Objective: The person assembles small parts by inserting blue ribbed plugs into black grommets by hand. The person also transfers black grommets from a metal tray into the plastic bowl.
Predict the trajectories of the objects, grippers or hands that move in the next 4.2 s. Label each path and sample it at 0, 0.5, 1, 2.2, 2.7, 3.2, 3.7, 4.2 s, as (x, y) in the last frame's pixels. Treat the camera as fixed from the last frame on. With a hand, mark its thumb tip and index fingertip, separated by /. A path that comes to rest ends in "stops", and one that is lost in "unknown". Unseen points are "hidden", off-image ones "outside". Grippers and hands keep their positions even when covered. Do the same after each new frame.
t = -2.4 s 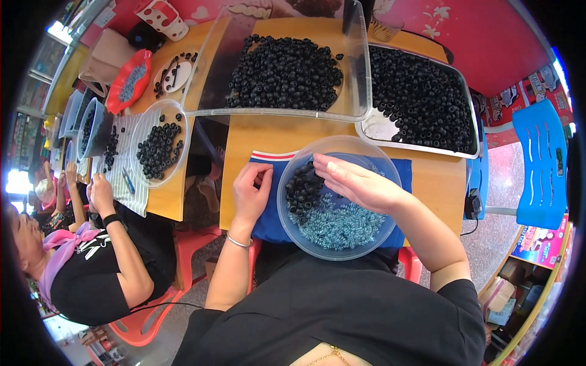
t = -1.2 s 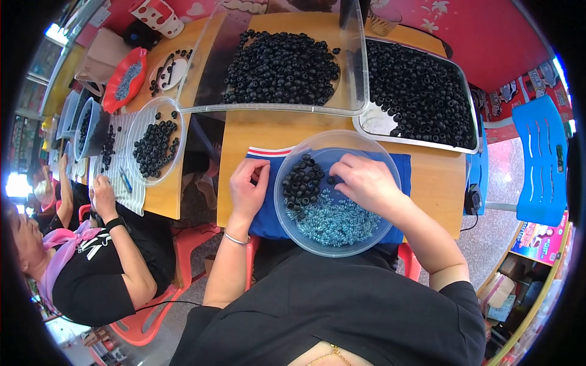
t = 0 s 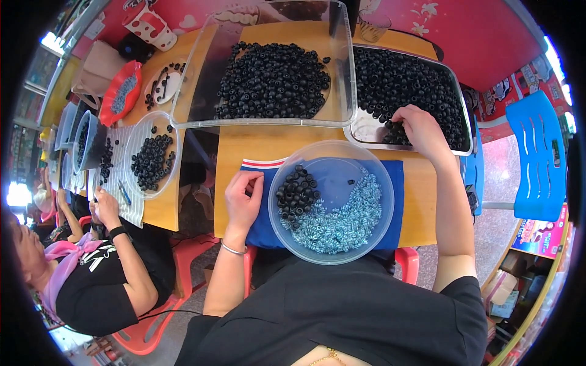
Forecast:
handful of black grommets: (396, 126) (389, 127) (381, 136) (339, 172) (302, 193) hidden hidden hidden
handful of black grommets: hidden hidden hidden hidden hidden hidden (393, 128) (372, 113)
right hand: (408, 119)/(400, 118) (400, 123)/(393, 121) (384, 133)/(383, 134) (327, 151)/(332, 171) (300, 176)/(295, 172) (385, 129)/(379, 125) (394, 137)/(394, 126) (373, 120)/(374, 103)

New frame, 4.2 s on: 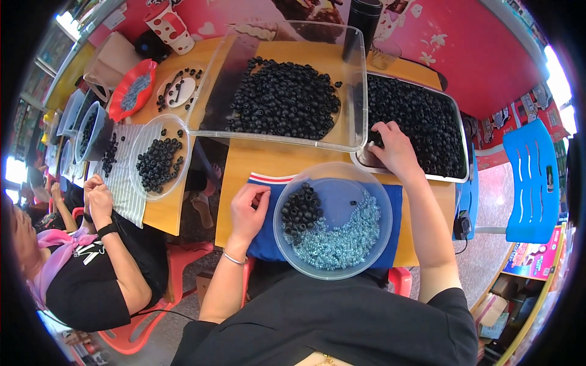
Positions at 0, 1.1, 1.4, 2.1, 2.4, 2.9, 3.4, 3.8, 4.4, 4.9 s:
handful of black grommets: (376, 139) (302, 216) (308, 209) hidden hidden hidden hidden hidden hidden hidden
handful of black grommets: hidden hidden hidden (378, 138) (373, 137) (369, 143) (374, 147) (322, 205) hidden hidden
right hand: (377, 146)/(379, 129) (316, 216)/(305, 207) (343, 198)/(340, 193) (384, 142)/(382, 131) (378, 140)/(376, 129) (375, 147)/(370, 138) (380, 148)/(375, 141) (334, 206)/(325, 197) (378, 150)/(376, 145) (372, 142)/(368, 135)

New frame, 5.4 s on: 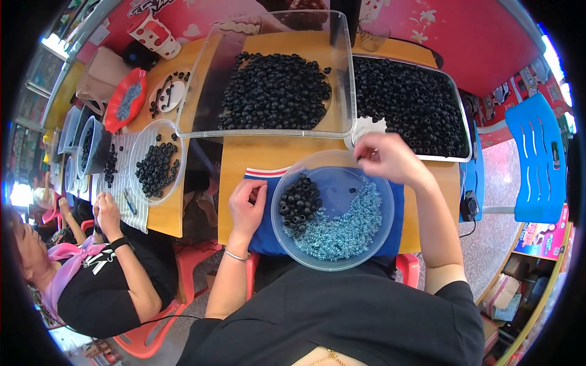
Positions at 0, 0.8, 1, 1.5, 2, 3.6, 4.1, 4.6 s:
small black grommet: (361, 160) (339, 211) stops
left hand: (266, 184)/(266, 182) (266, 184)/(266, 182) (267, 184)/(267, 182) (267, 184)/(267, 182) (267, 184)/(267, 183) (267, 184)/(267, 182) (266, 184)/(266, 182) (255, 180)/(255, 177)
right hand: (365, 162)/(362, 154) (377, 111)/(371, 100) (373, 116)/(368, 105) (371, 119)/(367, 112) (376, 125)/(372, 119) (372, 122)/(371, 117) (372, 162)/(365, 156) (374, 134)/(369, 126)

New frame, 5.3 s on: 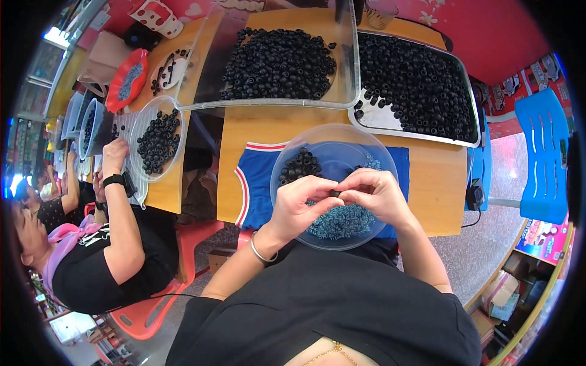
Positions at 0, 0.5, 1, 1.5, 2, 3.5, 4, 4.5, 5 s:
small black grommet: (335, 193) (327, 185) (327, 190) (325, 188) (324, 184) (354, 171) hidden hidden hidden
left hand: (340, 200)/(340, 182) (329, 189)/(326, 181) (324, 188)/(323, 184) (324, 186)/(323, 180) (323, 187)/(324, 179) (262, 156)/(261, 153) (265, 156)/(263, 153) stops
right hand: (344, 194)/(339, 185) (338, 189)/(335, 183) (340, 190)/(337, 184) (334, 192)/(332, 184) (332, 189)/(331, 182) (367, 172)/(364, 167) (366, 149)/(364, 138) (378, 85)/(376, 84) (414, 74)/(406, 77)

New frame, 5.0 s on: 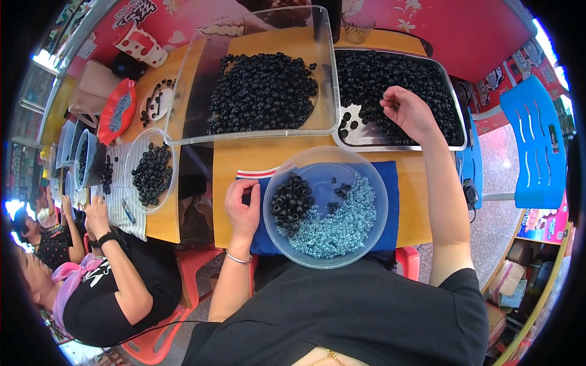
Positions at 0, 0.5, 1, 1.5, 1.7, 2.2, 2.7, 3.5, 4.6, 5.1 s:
small black grommet: hidden (375, 113) (367, 128) (325, 202) (322, 201) (314, 202) (313, 205) hidden hidden hidden
left hand: (259, 184)/(257, 181) (259, 183)/(257, 181) (247, 184)/(246, 180) (323, 206)/(324, 196) (321, 207)/(321, 199) (316, 209)/(315, 198) (315, 215)/(309, 205) (284, 187)/(283, 182) unknown
right hand: (395, 87)/(388, 91) (382, 116)/(379, 109) (372, 129)/(368, 126) (331, 198)/(326, 191) (330, 198)/(324, 193) (320, 200)/(317, 193) (318, 201)/(317, 200) (350, 164)/(346, 157) (399, 78)/(391, 73) (380, 104)/(374, 102)

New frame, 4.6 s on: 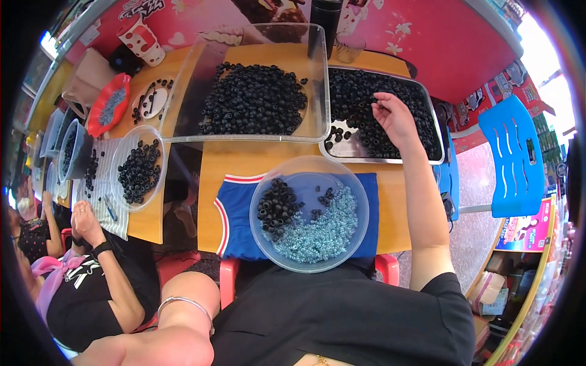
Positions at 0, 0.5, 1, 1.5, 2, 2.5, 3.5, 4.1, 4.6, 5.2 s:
small black grommet: hidden hidden hidden (366, 149) (359, 143) (318, 190) (318, 190) (318, 190) (318, 190) hidden
small black grommet: hidden hidden hidden hidden hidden hidden hidden hidden (357, 147) (320, 196)
right hand: (383, 98)/(377, 93) (364, 120)/(359, 119) (376, 134)/(373, 130) (377, 150)/(371, 144) (367, 148)/(365, 140) (352, 150)/(349, 145) (373, 135)/(371, 131) (377, 153)/(372, 146) (367, 148)/(367, 143) (332, 194)/(328, 186)

